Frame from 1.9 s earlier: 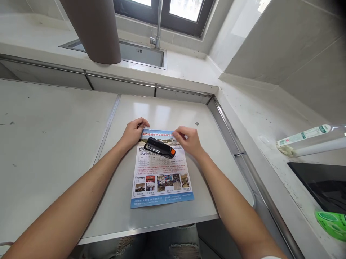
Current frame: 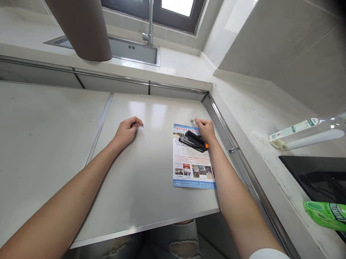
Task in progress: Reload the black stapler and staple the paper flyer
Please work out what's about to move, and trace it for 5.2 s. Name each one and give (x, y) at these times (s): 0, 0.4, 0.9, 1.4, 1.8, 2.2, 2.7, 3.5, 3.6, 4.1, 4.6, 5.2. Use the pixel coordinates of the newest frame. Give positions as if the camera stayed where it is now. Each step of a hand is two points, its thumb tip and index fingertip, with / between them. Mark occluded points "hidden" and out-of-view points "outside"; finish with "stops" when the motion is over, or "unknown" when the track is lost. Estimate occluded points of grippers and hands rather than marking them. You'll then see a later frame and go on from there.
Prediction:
left hand: (137, 126)/(143, 127) (138, 126)/(143, 127) (138, 126)/(143, 127) (137, 126)/(143, 127) (138, 126)/(143, 127) (138, 126)/(143, 128) (137, 127)/(143, 128) (138, 127)/(143, 128) (138, 127)/(143, 128) (138, 127)/(143, 128) (138, 127)/(143, 128) (133, 122)/(134, 120)
right hand: (195, 118)/(204, 128) (193, 119)/(203, 127) (193, 120)/(203, 127) (193, 121)/(203, 128) (193, 121)/(202, 128) (193, 121)/(203, 128) (193, 121)/(202, 128) (193, 122)/(202, 128) (193, 121)/(202, 128) (192, 122)/(202, 128) (192, 121)/(201, 128) (191, 125)/(191, 123)

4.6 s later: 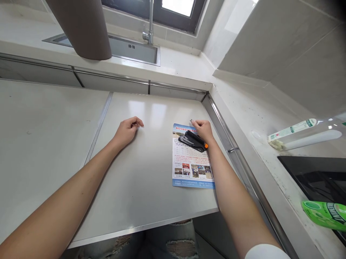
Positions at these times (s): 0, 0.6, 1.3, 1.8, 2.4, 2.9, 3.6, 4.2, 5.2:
black stapler with orange button: (193, 142) (193, 142) (173, 145) (129, 143) stops
blue and white paper flyer: (193, 155) (193, 155) (175, 160) (133, 159) stops
left hand: (137, 126)/(143, 127) (133, 121)/(134, 119) (52, 110)/(50, 124) (57, 110)/(62, 124) (66, 108)/(69, 123) (70, 108)/(70, 124) (71, 106)/(74, 120) (73, 106)/(75, 122) (75, 104)/(78, 121)
right hand: (192, 121)/(201, 128) (191, 125)/(190, 123) (172, 125)/(169, 120) (138, 126)/(130, 117) (169, 122)/(166, 125) (190, 125)/(187, 126) (185, 127)/(182, 128) stops

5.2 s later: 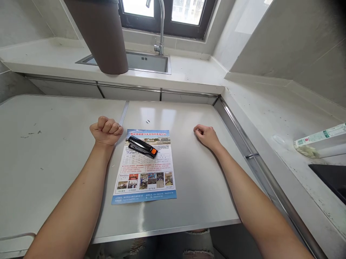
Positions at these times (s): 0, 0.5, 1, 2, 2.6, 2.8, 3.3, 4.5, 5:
black stapler with orange button: (143, 147) (143, 147) (143, 147) (143, 147) (143, 147) (143, 147) (142, 147) (165, 149) (165, 150)
left hand: (100, 114)/(102, 128) (101, 113)/(102, 128) (103, 115)/(102, 129) (105, 117)/(101, 129) (105, 115)/(102, 128) (106, 116)/(102, 129) (107, 115)/(102, 129) (111, 122)/(105, 129) (113, 130)/(106, 130)
right hand: (198, 132)/(194, 133) (198, 132)/(195, 133) (198, 132)/(195, 133) (195, 133)/(192, 134) (195, 133)/(192, 134) (188, 133)/(186, 132) (141, 153)/(140, 146) (168, 155)/(164, 148) (167, 156)/(164, 148)

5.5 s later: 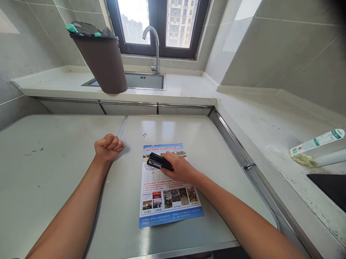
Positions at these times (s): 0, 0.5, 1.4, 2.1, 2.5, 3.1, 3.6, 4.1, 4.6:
black stapler with orange button: (161, 163) (167, 153) (169, 151) (169, 151) (168, 150) (168, 151) (167, 152) (168, 150) (173, 146)
left hand: (111, 143)/(105, 145) (133, 151)/(128, 152) (156, 157)/(156, 153) (156, 157)/(155, 153) (155, 157)/(155, 152) (153, 159)/(155, 150) (152, 157)/(154, 149) (151, 153)/(151, 138) (151, 139)/(158, 142)
right hand: (163, 169)/(160, 162) (169, 157)/(167, 150) (171, 152)/(168, 146) (176, 146)/(171, 144) (182, 146)/(174, 146) (182, 149)/(173, 147) (168, 155)/(168, 147) (180, 153)/(170, 150) (176, 153)/(168, 152)

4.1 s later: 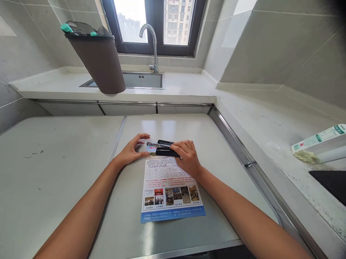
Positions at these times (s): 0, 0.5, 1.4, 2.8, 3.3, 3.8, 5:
left hand: (150, 153)/(150, 137) (150, 138)/(157, 141) unknown
right hand: (180, 152)/(169, 149) (175, 152)/(167, 151) (173, 152)/(170, 146) (167, 159)/(160, 155) (169, 157)/(166, 156) (200, 135)/(199, 137) (203, 141)/(200, 135)

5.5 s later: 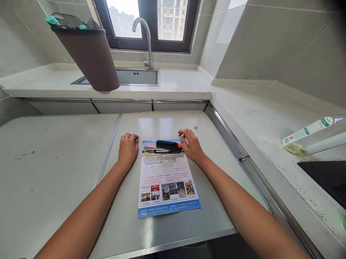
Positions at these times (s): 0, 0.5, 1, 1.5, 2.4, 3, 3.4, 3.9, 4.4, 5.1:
left hand: (136, 140)/(140, 138) (137, 140)/(136, 138) (139, 138)/(139, 140) (143, 139)/(143, 140) (146, 139)/(147, 146) (145, 139)/(151, 136) (148, 141)/(151, 138) (150, 143)/(157, 139) (157, 150)/(157, 140) (155, 150)/(152, 146)
right hand: (184, 138)/(178, 134) (179, 138)/(178, 135) (179, 138)/(178, 136) (179, 138)/(178, 138) (176, 139)/(175, 140) stops

